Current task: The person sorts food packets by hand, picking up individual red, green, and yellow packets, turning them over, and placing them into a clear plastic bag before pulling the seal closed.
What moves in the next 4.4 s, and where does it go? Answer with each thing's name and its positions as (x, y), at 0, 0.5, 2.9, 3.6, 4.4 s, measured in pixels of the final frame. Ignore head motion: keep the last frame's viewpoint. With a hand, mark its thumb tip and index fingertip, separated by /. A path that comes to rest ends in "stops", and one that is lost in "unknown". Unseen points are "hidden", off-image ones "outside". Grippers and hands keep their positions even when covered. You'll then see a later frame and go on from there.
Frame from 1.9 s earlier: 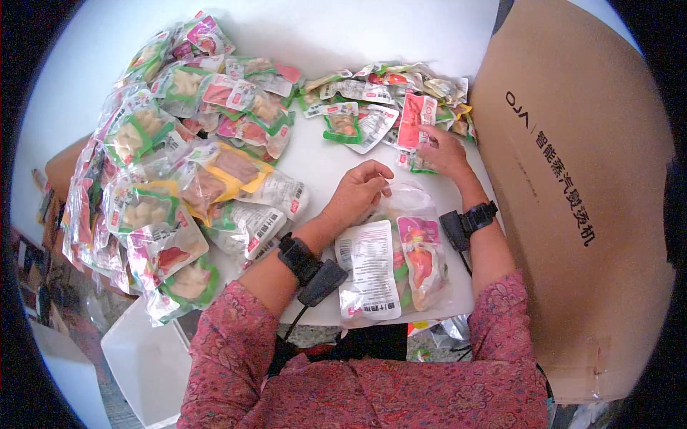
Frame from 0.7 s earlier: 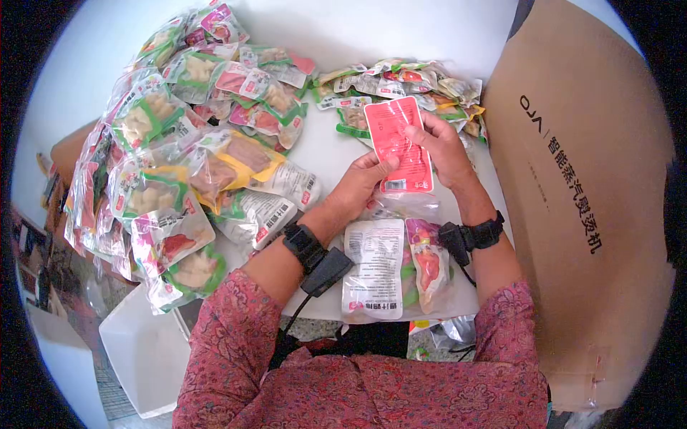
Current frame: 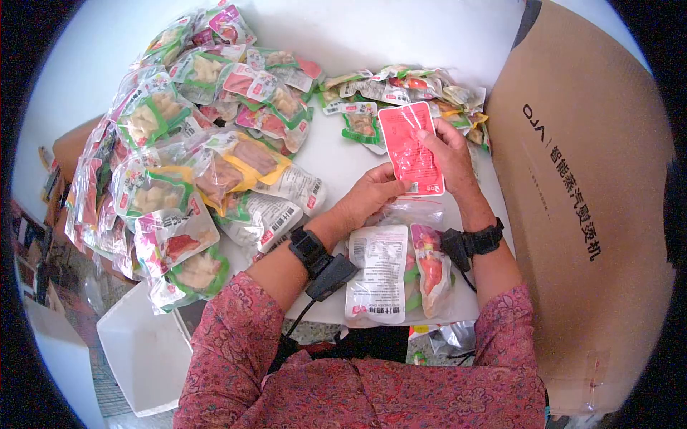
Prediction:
left hand: (409, 188)/(413, 173) (407, 183)/(414, 168) (400, 173)/(409, 175) (399, 170)/(402, 178) (386, 152)/(402, 166)

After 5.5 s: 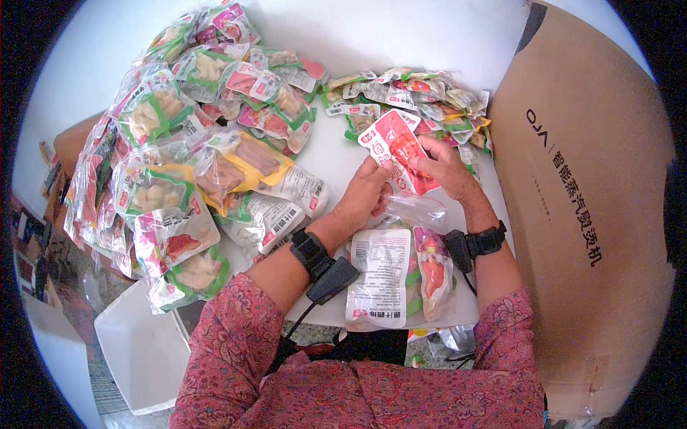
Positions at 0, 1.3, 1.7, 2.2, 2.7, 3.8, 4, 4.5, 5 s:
red snack packet: (399, 152) (416, 172) (447, 143) (402, 230) (390, 270) stops
green-edged snack packet: hidden hidden hidden hidden (462, 172) (435, 153) (436, 148) (396, 153) (406, 161)
left hand: (391, 162)/(397, 165) (401, 176)/(407, 168) (422, 188)/(420, 171) (414, 170)/(413, 165) (406, 168)/(402, 171) (394, 190)/(401, 182) (395, 188)/(402, 183) (399, 166)/(394, 165) (389, 156)/(392, 162)
right hand: (413, 159)/(409, 156) (420, 144)/(414, 129) (465, 119)/(472, 109) (405, 170)/(397, 165) (408, 220)/(393, 219) (439, 161)/(441, 157) (447, 148)/(447, 148) (418, 152)/(415, 134) (415, 148)/(417, 147)

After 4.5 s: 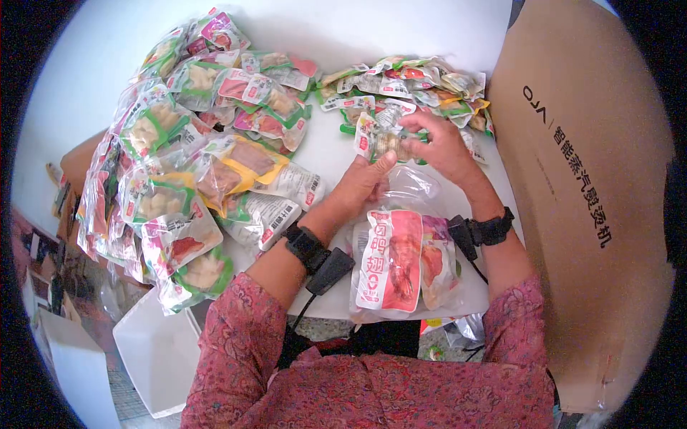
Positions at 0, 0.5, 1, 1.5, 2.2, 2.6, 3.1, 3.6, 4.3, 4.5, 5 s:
green-edged snack packet: (386, 142) (397, 148) (397, 166) (416, 187) (403, 168) (403, 168) (401, 168) (399, 157) stops
clear plastic zip bag with packets: (406, 247) (405, 246) (400, 246) (407, 251) (386, 221) (387, 217) (387, 212) (403, 247) stops
left hand: (391, 155)/(389, 154) (381, 145)/(386, 152) (369, 138)/(382, 145) (375, 139)/(387, 145) (360, 139)/(369, 140) (360, 145)/(372, 147) (359, 142)/(372, 144) (369, 140)/(381, 141) stops
right hand: (410, 139)/(406, 121) (406, 135)/(409, 134) (402, 129)/(400, 142) (458, 183)/(435, 173) (513, 305)/(487, 281) (490, 298)/(464, 274) (470, 285)/(443, 260) (420, 121)/(423, 110) (402, 137)/(405, 142) stops

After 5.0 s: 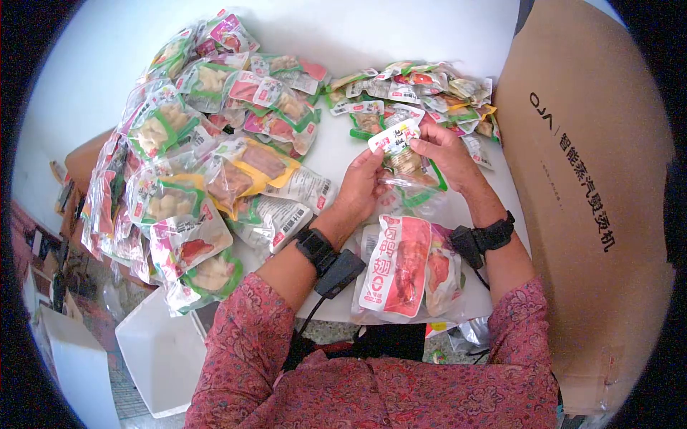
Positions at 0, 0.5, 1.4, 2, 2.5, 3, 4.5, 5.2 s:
left hand: (379, 149)/(390, 148) (378, 148)/(389, 147) (387, 148)/(394, 150) (400, 161)/(404, 158) (404, 162)/(409, 155) (405, 163)/(408, 155) (404, 178)/(414, 169) (405, 183)/(415, 167)
right hand: (412, 142)/(414, 147) (411, 142)/(414, 148) (426, 129)/(421, 122) (410, 141)/(414, 144) (418, 136)/(412, 139) (418, 134)/(413, 140) (428, 124)/(422, 131) (427, 124)/(422, 132)

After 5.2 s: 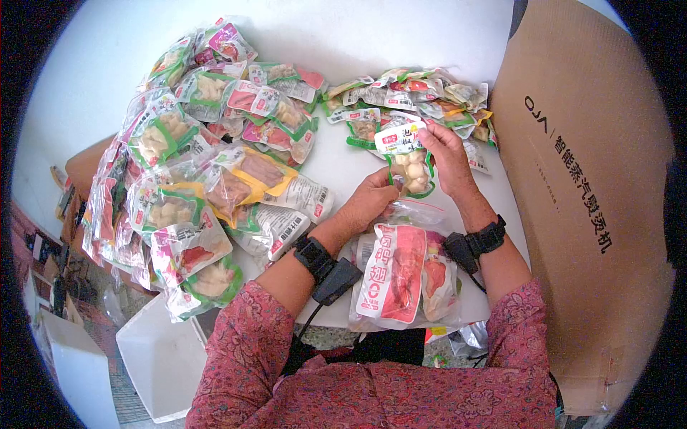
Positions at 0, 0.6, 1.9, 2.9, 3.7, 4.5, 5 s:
green-edged snack packet: (406, 159) (419, 150) (387, 194) (378, 243) (393, 278) stops
pink and white snack packet: (400, 117) (400, 117) (400, 117) (400, 117) (400, 117) (384, 133) (383, 163)
left hand: (401, 190)/(411, 173) (404, 182)/(407, 162) (418, 166)/(400, 172) (425, 162)/(413, 159) (413, 162)/(413, 171) (406, 191)/(412, 188) (374, 151)/(407, 164)
right hand: (421, 132)/(417, 139) (429, 131)/(426, 128) (410, 161)/(398, 156) (411, 219)/(386, 210) (420, 167)/(411, 171) (405, 125)/(398, 123) (424, 165)/(416, 160)

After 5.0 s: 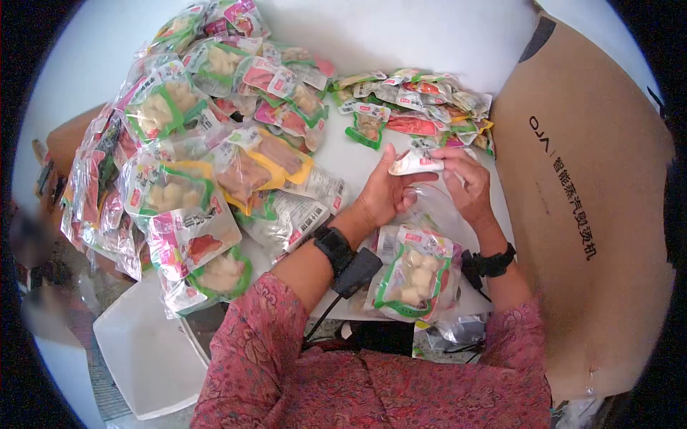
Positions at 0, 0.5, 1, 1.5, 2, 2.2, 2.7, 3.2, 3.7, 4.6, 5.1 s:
pink and white snack packet: (415, 163) (421, 157) (426, 159) (426, 159) (420, 148) (418, 148) (421, 153) stops
left hand: (399, 149)/(427, 165) (419, 174)/(423, 167) (429, 184)/(429, 182) (430, 188)/(431, 184) (414, 175)/(416, 176) (412, 173)/(413, 174) (418, 170)/(418, 175) (399, 153)/(414, 165) (395, 152)/(412, 166) (412, 163)/(417, 169) (414, 162)/(418, 169)
right hand: (448, 169)/(441, 164) (442, 172)/(436, 173) (447, 172)/(443, 175) (448, 172)/(445, 173) (447, 176)/(443, 179) (439, 181)/(437, 178) (446, 176)/(446, 172) stops

